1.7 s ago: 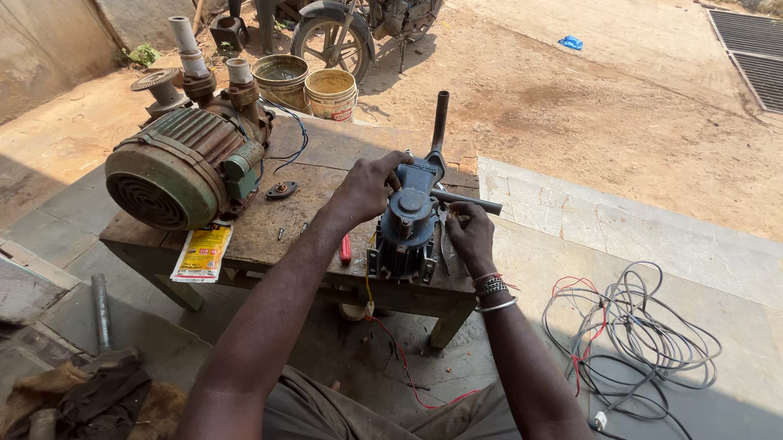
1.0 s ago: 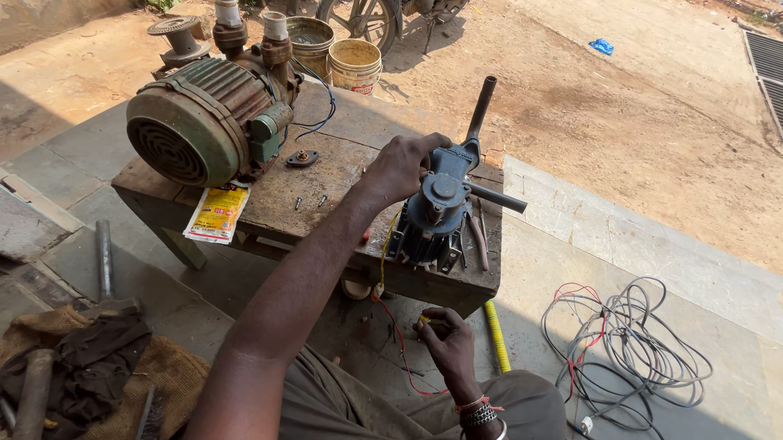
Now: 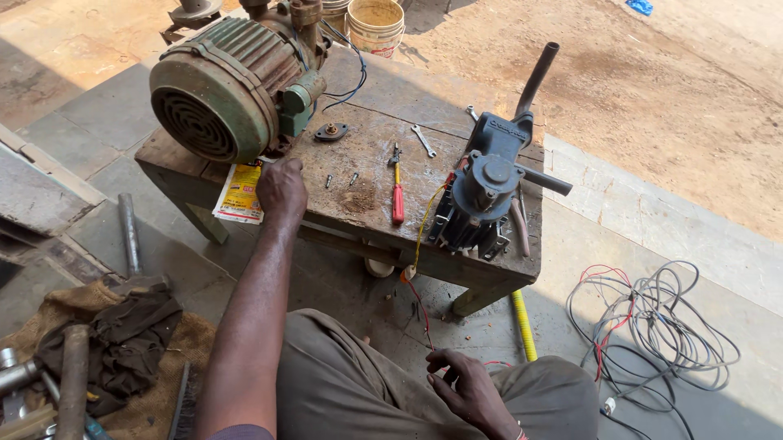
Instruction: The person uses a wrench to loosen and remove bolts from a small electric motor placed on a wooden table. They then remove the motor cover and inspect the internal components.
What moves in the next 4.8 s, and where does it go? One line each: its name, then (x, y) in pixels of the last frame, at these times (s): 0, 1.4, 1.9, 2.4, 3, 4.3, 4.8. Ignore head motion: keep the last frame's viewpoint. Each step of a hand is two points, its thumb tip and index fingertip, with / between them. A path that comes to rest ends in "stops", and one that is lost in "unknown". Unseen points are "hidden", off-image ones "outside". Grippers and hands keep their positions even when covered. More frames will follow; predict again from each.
small blue pump motor with pipes: (486, 189) (469, 190) (471, 180) (487, 188) stops
small steel open-end wrench: (423, 141) (423, 141) (423, 141) (423, 141) (423, 141) (343, 145) (520, 273)
left hand: (295, 174)/(296, 164) (446, 169)/(404, 146) (424, 184)/(400, 143) (347, 191)/(343, 174) (388, 179)/(386, 169) (337, 168)/(334, 156) (503, 302)/(503, 286)
right hand: (432, 378)/(431, 359) (525, 175)/(517, 161) (517, 205)/(517, 196) (534, 199)/(532, 190) (536, 201)/(542, 193) (536, 190)/(539, 184) (515, 287)/(502, 275)

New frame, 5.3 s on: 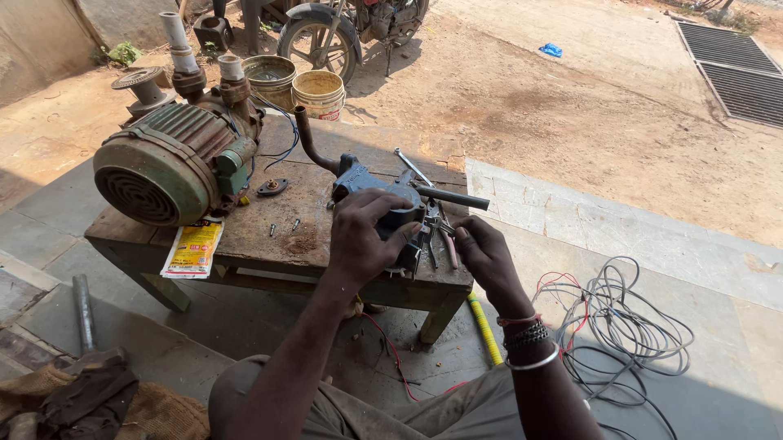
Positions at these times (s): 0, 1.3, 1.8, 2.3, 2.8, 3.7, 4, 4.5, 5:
small steel open-end wrench: (445, 227) (429, 217) (435, 195) (431, 195) (438, 197) (438, 197) (437, 198) (444, 196) (436, 202)
left hand: (416, 229)/(406, 205) (425, 219)/(408, 189) (425, 220)/(406, 173) (426, 219)/(411, 167) (430, 216)/(425, 179) (430, 221)/(417, 178) (434, 223)/(418, 172) (436, 216)/(425, 184) (433, 209)/(421, 186)
right hand: (455, 229)/(450, 237) (435, 225)/(434, 216) (441, 183)/(448, 186) (437, 187)/(442, 185) (451, 188)/(455, 204) (448, 190)/(455, 191) (444, 193)/(451, 199) (439, 197)/(442, 195) (436, 202)/(444, 206)

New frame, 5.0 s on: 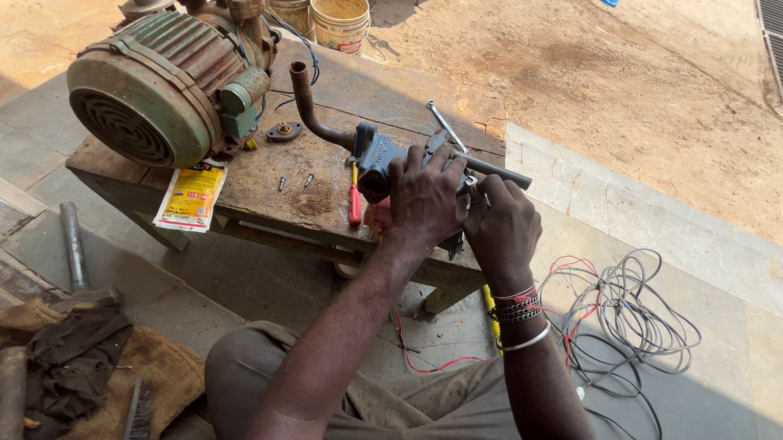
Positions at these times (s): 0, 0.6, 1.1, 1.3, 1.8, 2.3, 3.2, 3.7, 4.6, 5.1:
small blue pump motor with pipes: (410, 186) (415, 181) (436, 190) (440, 185) (436, 190) (436, 188) (433, 179) (430, 177) (433, 193) (429, 198)
small steel open-end wrench: (477, 191) (475, 185) (486, 193) (482, 192) (470, 196) (475, 186) (495, 191) (491, 193) (502, 214) (457, 194)
left hand: (467, 195)/(458, 167) (463, 210)/(464, 165) (456, 227)/(474, 140) (461, 227)/(475, 134) (466, 223)/(476, 151) (469, 219)/(465, 195) (472, 208)/(464, 196) (478, 200)/(464, 173) (426, 206)/(433, 136) (411, 226)/(417, 169)
right hand: (475, 190)/(483, 196) (478, 188)/(489, 183) (475, 204)/(476, 191) (468, 193)/(471, 183) (467, 163)/(477, 136) (474, 166)/(487, 147) (479, 191)/(490, 186) (484, 189)/(499, 198) (501, 221)/(499, 213) (462, 198)/(458, 195)

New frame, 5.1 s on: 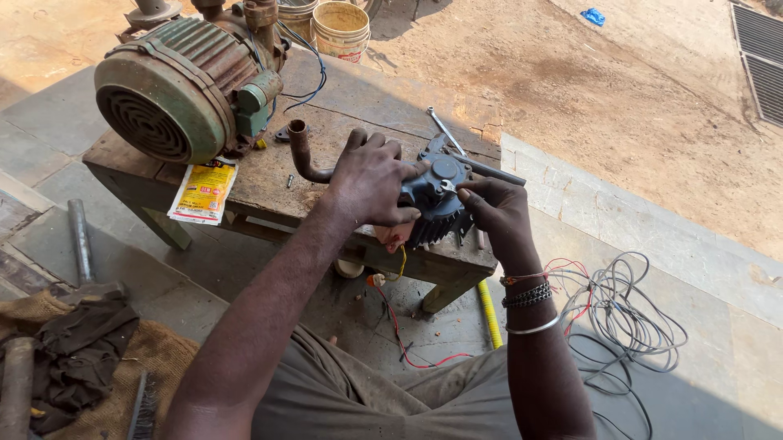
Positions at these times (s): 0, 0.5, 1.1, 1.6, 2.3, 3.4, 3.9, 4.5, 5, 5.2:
small steel open-end wrench: (458, 189) (456, 191) (484, 200) (460, 187) (468, 211) (457, 204) (474, 198) (459, 205) (476, 190) (463, 192)
left hand: (413, 219)/(419, 166) (421, 216)/(423, 168) (431, 221)/(420, 170) (426, 221)/(424, 169) (437, 219)/(424, 170) (441, 222)/(424, 173) (438, 223)/(423, 173) (442, 220)/(425, 174) (429, 223)/(423, 175) (424, 224)/(424, 175)
right hand: (462, 193)/(458, 191) (464, 191)/(457, 189) (488, 211)/(483, 201) (468, 183)/(482, 191) (464, 206)/(470, 219) (453, 214)/(460, 222) (481, 199)/(480, 203) (457, 213)/(459, 216) (481, 190)/(483, 194) (470, 192)/(473, 194)

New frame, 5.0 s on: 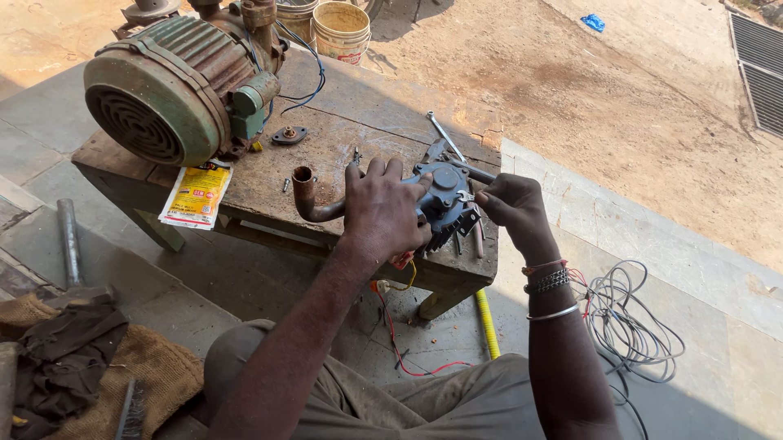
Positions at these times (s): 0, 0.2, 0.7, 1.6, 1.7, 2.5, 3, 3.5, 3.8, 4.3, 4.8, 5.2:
small steel open-end wrench: (473, 198) (460, 200) (456, 196) (477, 202) (471, 199) (460, 193) (459, 192) (455, 187) (451, 188) (433, 196) (440, 196) (437, 215)
left hand: (426, 231)/(419, 183) (420, 232)/(421, 182) (420, 230)/(424, 179) (429, 228)/(421, 180) (426, 230)/(422, 182) (414, 228)/(427, 176) (415, 225)/(428, 176) (408, 226)/(431, 176) (402, 221)/(431, 179) (387, 219)/(420, 184) (395, 221)/(417, 178) (418, 233)/(411, 189)
right hand: (478, 197)/(481, 202) (467, 200)/(471, 202) (453, 199)/(456, 188) (468, 201)/(472, 194) (465, 204)/(468, 194) (453, 198)/(449, 183) (453, 201)/(448, 190) (470, 199)/(441, 191) (483, 202)/(442, 197) (466, 199)/(423, 199) (467, 208)/(425, 196) (442, 236)/(441, 205)

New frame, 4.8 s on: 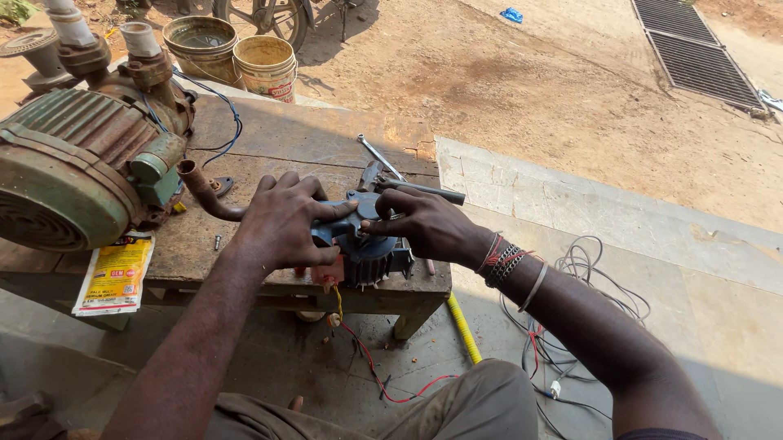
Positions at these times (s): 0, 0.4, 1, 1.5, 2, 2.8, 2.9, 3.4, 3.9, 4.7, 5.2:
small blue pump motor with pipes: (360, 235) (361, 234) (368, 236) (369, 237) (376, 224) (370, 230) (370, 227) (380, 223) (370, 234) (362, 235) (366, 239)
small steel open-end wrench: (376, 226) (376, 247) (406, 230) (395, 239) (394, 238) (405, 234) (404, 235) (405, 233) (405, 231) (385, 216) (378, 220)
left hand: (335, 260)/(350, 211) (360, 269)/(347, 224) (353, 271)/(355, 217) (358, 272)/(353, 218) (371, 254)/(352, 216) (371, 267)/(354, 212) (372, 262)/(352, 211) (384, 255)/(358, 210) (353, 267)/(356, 211) (338, 263)/(361, 209) (337, 260)/(360, 215)
right hand: (407, 233)/(359, 230) (385, 267)/(378, 236) (403, 232)/(387, 223) (396, 240)/(379, 232) (397, 249)/(395, 237) (400, 234)/(391, 229) (399, 233)/(391, 228) (402, 253)/(405, 238) (399, 231)/(393, 225) (382, 222)/(370, 215) (377, 228)/(363, 225)

